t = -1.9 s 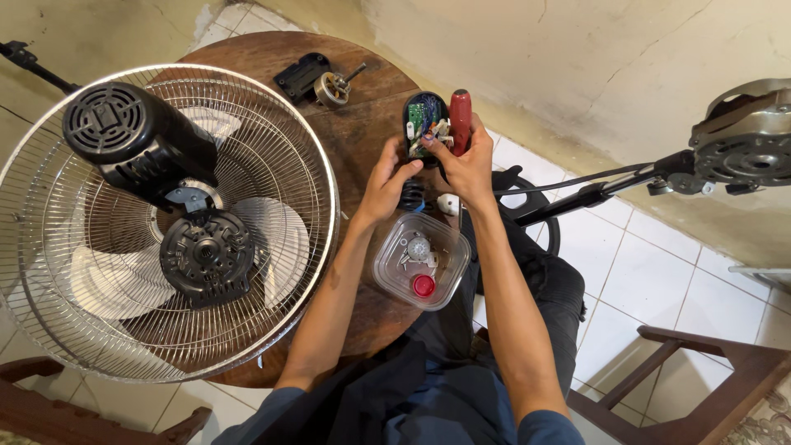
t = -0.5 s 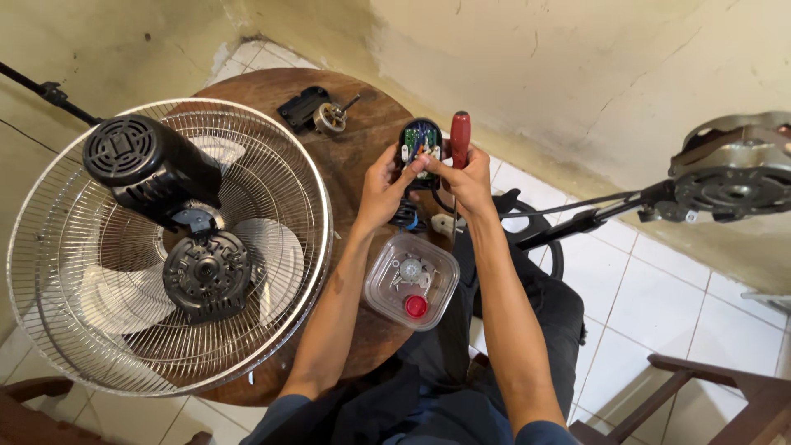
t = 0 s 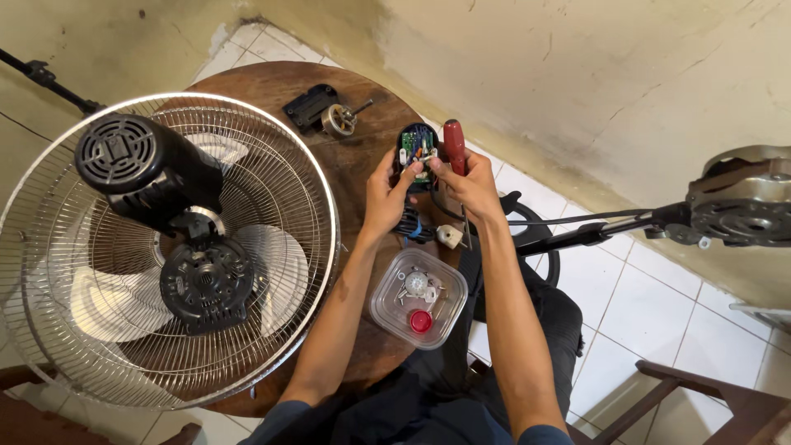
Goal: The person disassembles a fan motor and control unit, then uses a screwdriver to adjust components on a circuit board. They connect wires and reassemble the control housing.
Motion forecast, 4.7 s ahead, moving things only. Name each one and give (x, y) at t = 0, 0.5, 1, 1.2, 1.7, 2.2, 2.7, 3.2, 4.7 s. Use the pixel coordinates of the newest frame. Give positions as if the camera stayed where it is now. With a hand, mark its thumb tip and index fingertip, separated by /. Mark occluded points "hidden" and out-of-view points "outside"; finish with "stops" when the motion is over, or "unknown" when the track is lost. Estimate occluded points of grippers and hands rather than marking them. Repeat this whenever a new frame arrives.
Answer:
red-handled screwdriver: (456, 155) (421, 144) (409, 149) (408, 151) (397, 97) (319, 88) (317, 60) (419, 92) (416, 139)
black control housing with circuit board: (418, 153) (391, 151) (384, 162) (385, 161) (385, 158) (378, 161) (376, 158) (397, 164) (390, 168)
black plastic housing cover: (310, 108) (310, 108) (310, 108) (310, 108) (310, 108) (310, 108) (308, 95) (383, 111) (395, 149)
left hand: (418, 165)/(410, 143) (390, 157)/(373, 135) (392, 172)/(364, 153) (388, 165)/(369, 140) (390, 167)/(387, 153) (390, 170)/(386, 156) (389, 170)/(385, 158) (398, 165)/(394, 152) (393, 171)/(385, 154)
right hand: (433, 162)/(436, 158) (399, 151)/(409, 157) (392, 161)/(404, 159) (393, 162)/(406, 162) (387, 105)/(398, 105) (339, 91)/(337, 84) (329, 73)/(333, 63) (417, 103)/(435, 92) (390, 158)/(417, 147)

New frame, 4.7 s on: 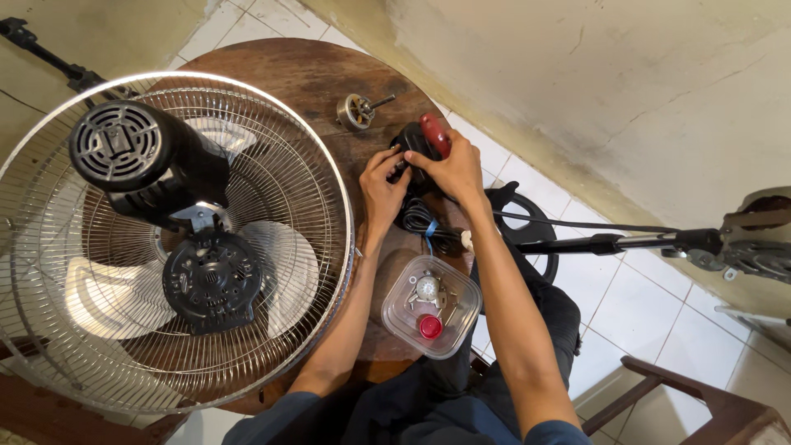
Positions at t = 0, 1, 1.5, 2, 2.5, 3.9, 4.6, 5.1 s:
red-handled screwdriver: (438, 137) (420, 145) (419, 150) (420, 150) (420, 155) (423, 153) (420, 161) (422, 161)
left hand: (409, 170)/(401, 150) (406, 184)/(391, 152) (391, 176)/(387, 149) (402, 186)/(388, 149) (406, 192)/(374, 139) (410, 193)/(379, 130) (415, 201)/(382, 132) (422, 197)/(372, 131)
right hand: (409, 157)/(437, 145) (397, 162)/(430, 151) (405, 169)/(427, 152) (402, 181)/(432, 148) (404, 183)/(428, 152) (406, 183)/(427, 158) (405, 188)/(425, 153) (408, 186)/(425, 149)

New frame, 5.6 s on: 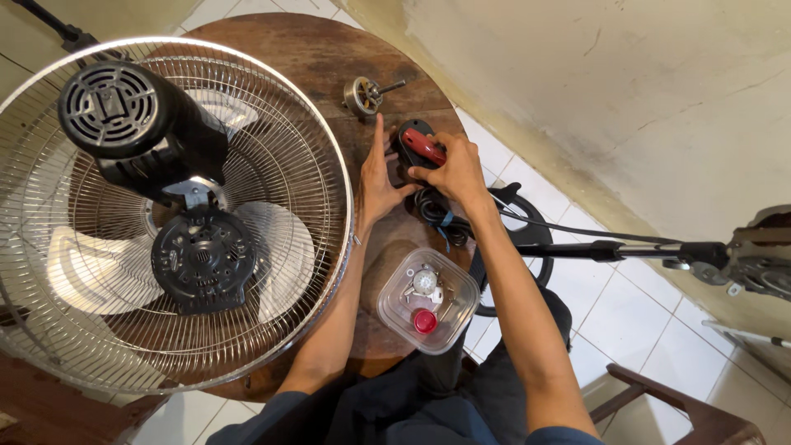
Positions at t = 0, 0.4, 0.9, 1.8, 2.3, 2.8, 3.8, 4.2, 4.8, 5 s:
red-handled screwdriver: (425, 147) (424, 153) (435, 153) (439, 129) (446, 149) (451, 159) (451, 158) (451, 155) stops
black control housing with circuit board: (403, 151) (402, 153) (407, 148) (412, 156) (415, 161) (419, 162) (417, 161) (416, 158) stops
black plastic housing cover: (414, 142) (414, 142) (419, 139) (417, 150) (422, 155) (426, 155) (425, 155) (424, 153) stops
left hand: (425, 187)/(376, 115) (420, 187)/(383, 117) (407, 146)/(400, 123) (404, 143)/(395, 124) (409, 144)/(404, 123) (413, 146)/(413, 125) (416, 148)/(415, 125) (409, 146)/(411, 123) (403, 142)/(411, 121) (427, 162)/(410, 120)
right hand: (410, 173)/(432, 137) (411, 176)/(430, 139) (417, 176)/(437, 142) (437, 164)/(445, 129) (440, 173)/(445, 147) (438, 179)/(450, 152) (432, 180)/(443, 148) (433, 181)/(443, 148) (432, 176)/(443, 148) (437, 170)/(443, 152)

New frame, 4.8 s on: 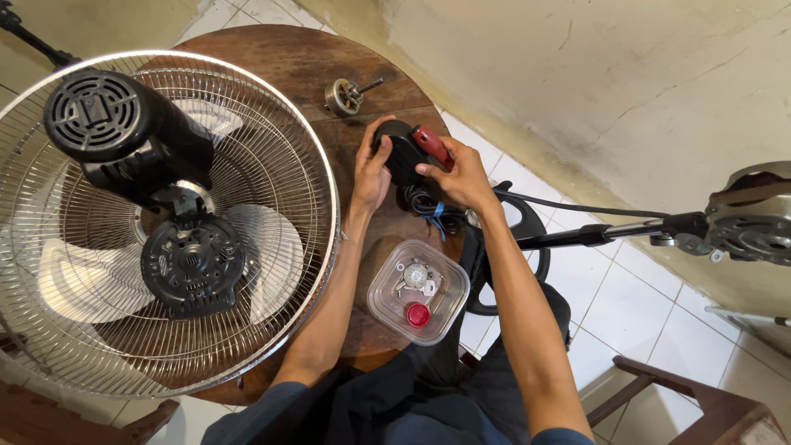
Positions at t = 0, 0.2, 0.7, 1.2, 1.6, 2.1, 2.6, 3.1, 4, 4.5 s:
red-handled screwdriver: (434, 147) (436, 145) (445, 140) (443, 140) (446, 138) (443, 138) (443, 141) (441, 142) (427, 119) hidden
left hand: (385, 137)/(392, 118) (410, 156)/(392, 117) (419, 154)/(407, 125) (413, 152)/(403, 128) (412, 153)/(403, 128) (405, 146)/(399, 127) (408, 150)/(398, 121) (404, 147)/(398, 120) (406, 145)/(391, 122) (407, 152)/(390, 119)
right hand: (417, 170)/(426, 142) (422, 164)/(427, 146) (430, 154)/(432, 141) (425, 155)/(427, 137) (426, 155)/(432, 140) (427, 156)/(432, 148) (426, 162)/(430, 142) (427, 164)/(433, 143) (431, 137)/(434, 116) (431, 152)/(422, 130)

